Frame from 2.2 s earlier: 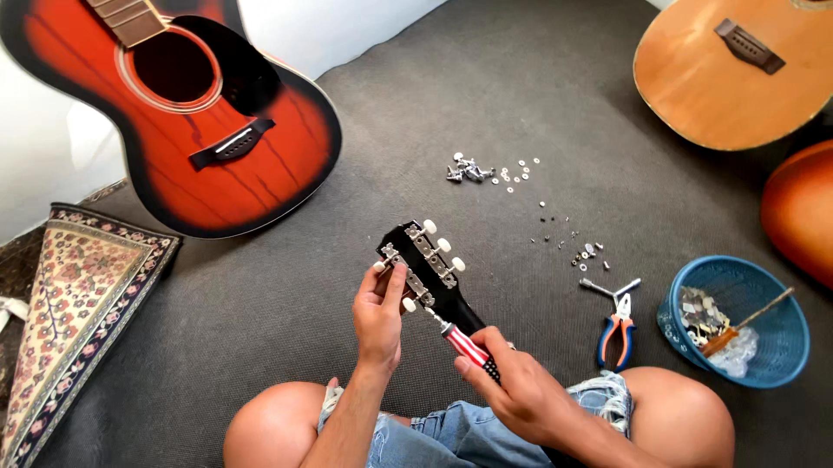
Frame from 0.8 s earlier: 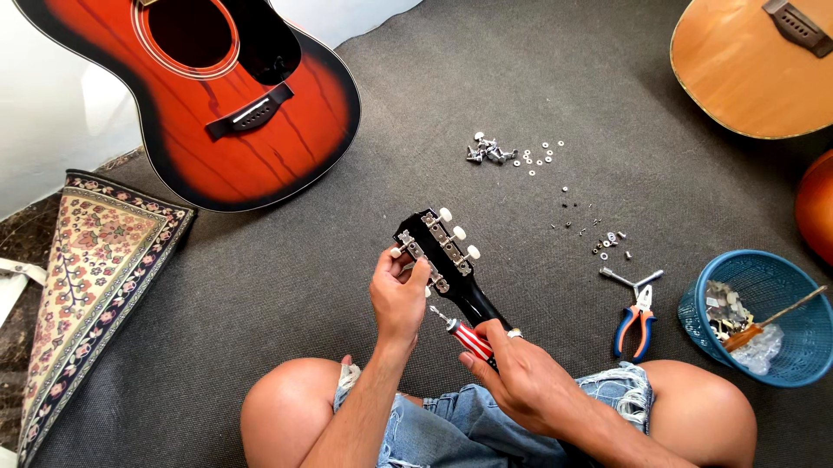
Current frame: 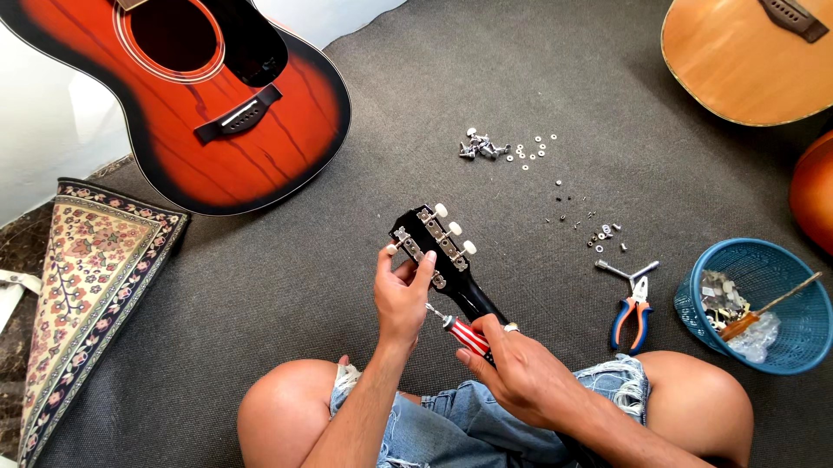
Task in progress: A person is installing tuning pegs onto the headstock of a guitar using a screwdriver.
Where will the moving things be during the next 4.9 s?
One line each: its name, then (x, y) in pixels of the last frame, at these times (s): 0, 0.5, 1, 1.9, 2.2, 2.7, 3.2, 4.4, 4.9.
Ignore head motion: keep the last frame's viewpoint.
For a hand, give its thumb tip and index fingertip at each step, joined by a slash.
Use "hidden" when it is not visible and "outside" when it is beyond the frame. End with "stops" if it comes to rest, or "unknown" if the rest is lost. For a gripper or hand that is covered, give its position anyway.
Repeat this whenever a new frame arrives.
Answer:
left hand: (430, 254)/(409, 244) (438, 264)/(417, 241) (419, 276)/(434, 268) (434, 286)/(432, 287) (416, 273)/(438, 308) (432, 277)/(438, 290) (419, 270)/(432, 310) (425, 270)/(436, 301) (415, 268)/(433, 304)
right hand: (462, 357)/(471, 344) (466, 356)/(476, 344) (468, 355)/(476, 342) (476, 352)/(484, 341) stops

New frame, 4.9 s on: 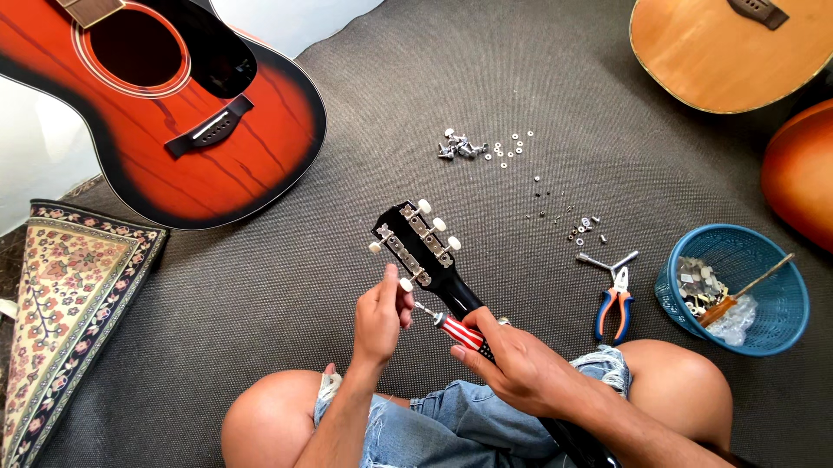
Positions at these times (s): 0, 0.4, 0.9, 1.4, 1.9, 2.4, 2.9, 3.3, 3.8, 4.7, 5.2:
left hand: (393, 271)/(413, 307) (402, 271)/(413, 303) (403, 273)/(413, 295) (406, 273)/(409, 294) (412, 282)/(404, 292) (404, 275)/(415, 300) (419, 280)/(411, 291) (416, 281)/(411, 303) (384, 252)/(371, 232) (368, 249)/(384, 255) (380, 253)/(374, 245)

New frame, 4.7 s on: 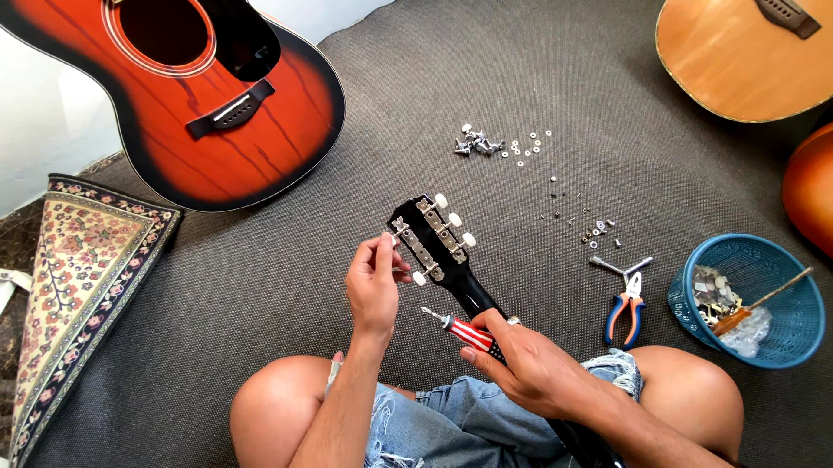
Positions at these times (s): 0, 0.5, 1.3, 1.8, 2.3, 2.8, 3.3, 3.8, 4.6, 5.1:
left hand: (386, 238)/(401, 246) (398, 243)/(392, 234) (389, 240)/(395, 241) (392, 249)/(390, 229) (384, 240)/(398, 250) (401, 251)/(396, 232) (394, 243)/(395, 233) (399, 247)/(390, 230) (394, 242)/(393, 240) (392, 243)/(388, 236)

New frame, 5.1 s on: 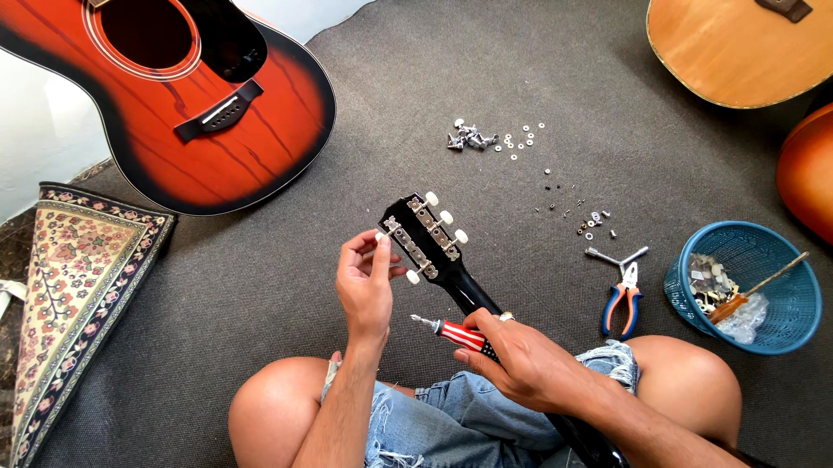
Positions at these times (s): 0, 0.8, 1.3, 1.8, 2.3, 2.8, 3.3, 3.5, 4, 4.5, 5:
screwdriver with stars-and-stripes handle: (458, 334) (458, 335) (458, 334) (457, 335) (458, 335) (459, 335) (458, 335) (460, 336) (521, 242) (504, 221) (493, 252)
left hand: (385, 241)/(381, 234) (384, 242)/(381, 234) (381, 242)/(381, 238) (410, 249)/(410, 258) (417, 250)/(413, 270) (417, 249)/(407, 259) (419, 250)/(415, 240) (418, 250)/(418, 240) (414, 248)/(407, 241) (410, 251)/(405, 251) (416, 250)/(411, 254)
right hand: (459, 357)/(468, 342) (459, 358)/(469, 343) (458, 357)/(466, 341) (458, 358)/(468, 343) (459, 358)/(466, 342) (459, 358)/(468, 343) (458, 357)/(465, 342) (460, 356)/(463, 342) (515, 251)/(512, 235) (484, 235)/(494, 229) (484, 256)/(488, 240)

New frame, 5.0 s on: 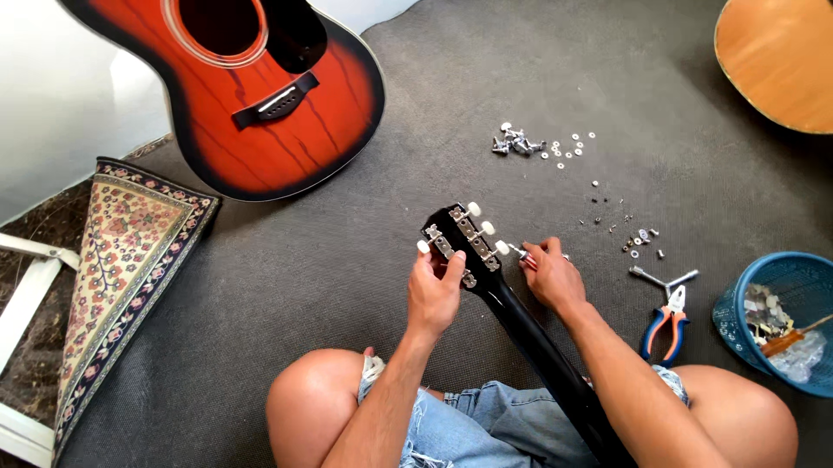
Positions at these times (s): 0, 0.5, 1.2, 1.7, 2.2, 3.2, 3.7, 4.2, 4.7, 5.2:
screwdriver with stars-and-stripes handle: (531, 261) (531, 262) (615, 225) (692, 233) (664, 243) (603, 225) (621, 224) (640, 218) (652, 218) (670, 214)
left hand: (462, 255)/(454, 258) (465, 255)/(455, 257) (470, 256)/(459, 262) (464, 251)/(461, 260) (461, 256)/(455, 259) (450, 267)/(438, 249) (447, 269)/(435, 250) (451, 269)/(438, 250) (450, 267)/(437, 248) (444, 269)/(419, 251)
right hand: (522, 266)/(527, 249) (526, 266)/(527, 248) (599, 221)/(598, 223) (670, 229)/(672, 226) (647, 246)/(654, 236) (596, 230)/(596, 213) (605, 226)/(606, 232) (608, 213)/(608, 201) (626, 211)/(628, 211) (669, 227)/(670, 218)

